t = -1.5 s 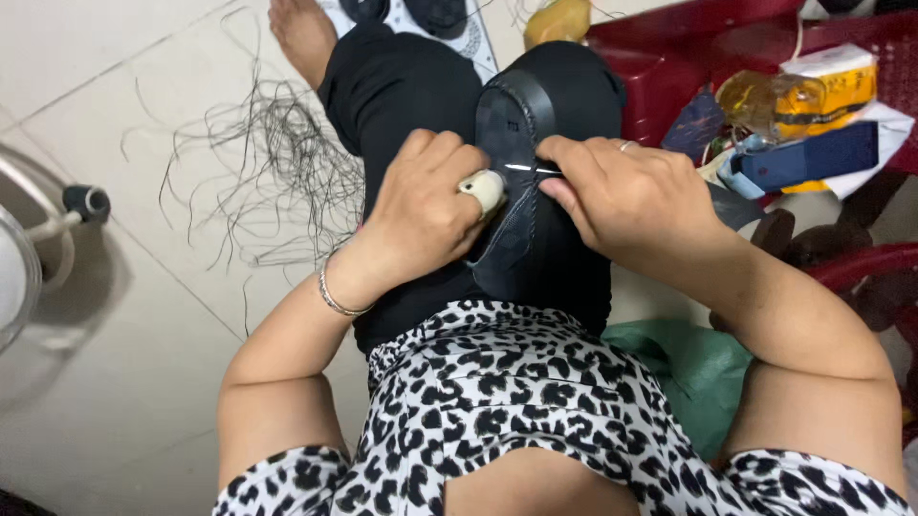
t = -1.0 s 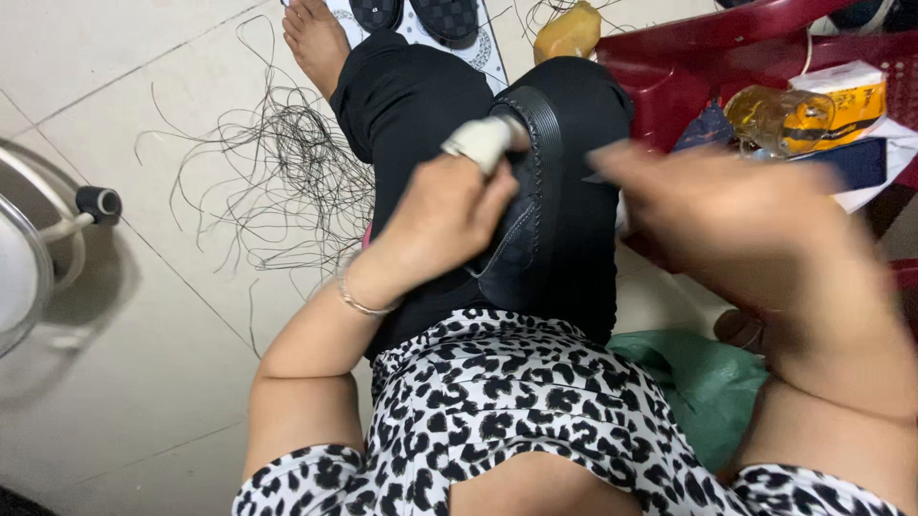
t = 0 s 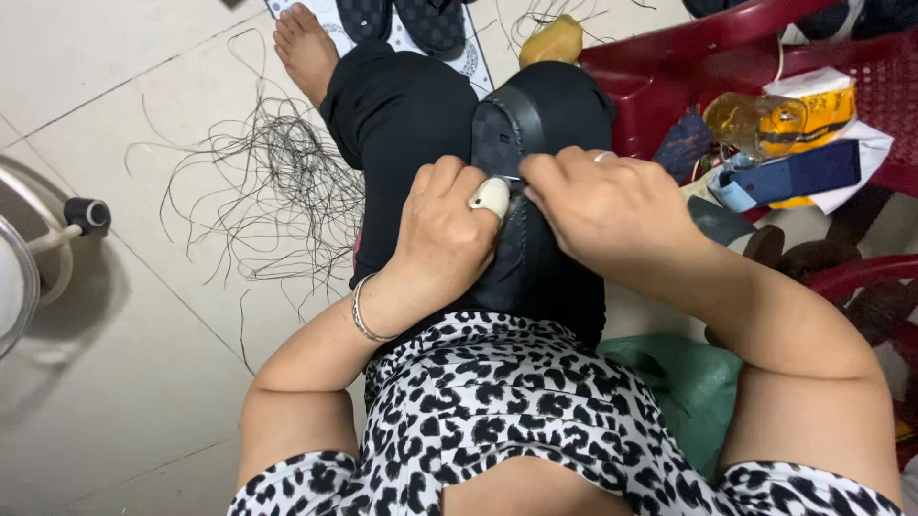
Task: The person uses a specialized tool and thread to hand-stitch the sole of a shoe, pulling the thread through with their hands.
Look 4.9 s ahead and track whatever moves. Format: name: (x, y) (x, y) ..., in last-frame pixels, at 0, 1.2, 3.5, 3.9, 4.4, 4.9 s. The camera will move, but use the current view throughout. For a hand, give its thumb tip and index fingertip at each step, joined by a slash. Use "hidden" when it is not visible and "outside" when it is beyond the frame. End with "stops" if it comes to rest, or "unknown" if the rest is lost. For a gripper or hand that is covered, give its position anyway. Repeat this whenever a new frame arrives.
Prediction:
stitching awl: (522, 181) hidden hidden hidden hidden (738, 94)
black stitching thread: hidden (443, 191) (459, 180) (542, 195) (475, 143) (374, 163)
left hand: (487, 201)/(470, 226) (424, 129)/(417, 136) (355, 168)/(348, 134) (433, 171)/(467, 185) outside/(305, 14) (160, 130)/(185, 161)
right hand: (553, 190)/(551, 183) (597, 268)/(593, 284) (775, 109)/(768, 86) (571, 224)/(566, 228) (619, 104)/(607, 156) (685, 107)/(708, 27)

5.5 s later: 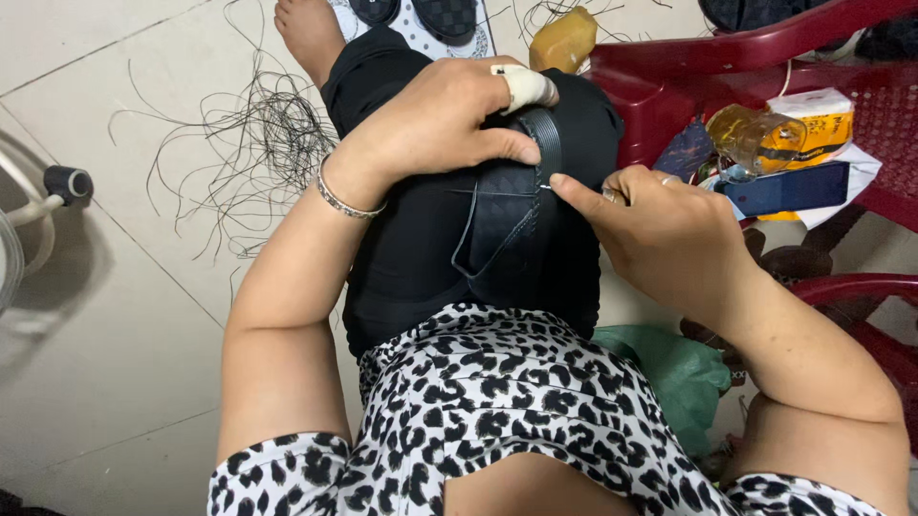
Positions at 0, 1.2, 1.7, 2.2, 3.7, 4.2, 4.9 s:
black sandal: (509, 198) (528, 200) (530, 204) (530, 204) (530, 204) (516, 201) (538, 221)
stitching awl: (605, 195) (680, 204) hidden hidden (632, 191) (602, 192) hidden
black stitching thread: (453, 191) hidden hidden (456, 212) (456, 178) (473, 176) hidden
left hand: (544, 159)/(547, 99) (509, 181)/(517, 157) (485, 159)/(471, 167) (432, 240)/(403, 252) (334, 96)/(322, 78) (541, 154)/(557, 108) (537, 135)/(535, 94)
right hand: (610, 196)/(559, 183) (669, 220)/(640, 171) (598, 243)/(569, 243) unknown

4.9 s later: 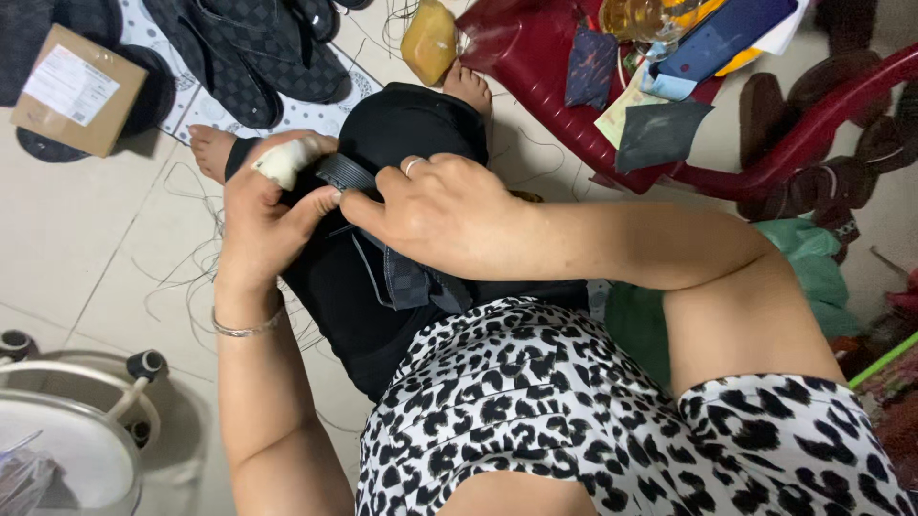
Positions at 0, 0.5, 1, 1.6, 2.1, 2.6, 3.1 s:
black sandal: (394, 251) (372, 260) (370, 246) (385, 239) stops
stitching awl: hidden hidden (362, 222) (359, 219) (474, 169) (444, 235) hidden
black stitching thread: hidden hidden hidden hidden hidden (394, 250) (362, 247)
left hand: (339, 187)/(322, 153) (371, 289)/(359, 291) (379, 269)/(358, 262) (349, 235)/(331, 218) (365, 228)/(371, 217) (342, 206)/(341, 213) (320, 266)/(334, 253)
right hand: (390, 191)/(371, 200) (370, 209)/(360, 214) (367, 219)/(373, 205) (392, 194)/(370, 195) (456, 206)/(429, 162) (410, 258)/(408, 269) outside

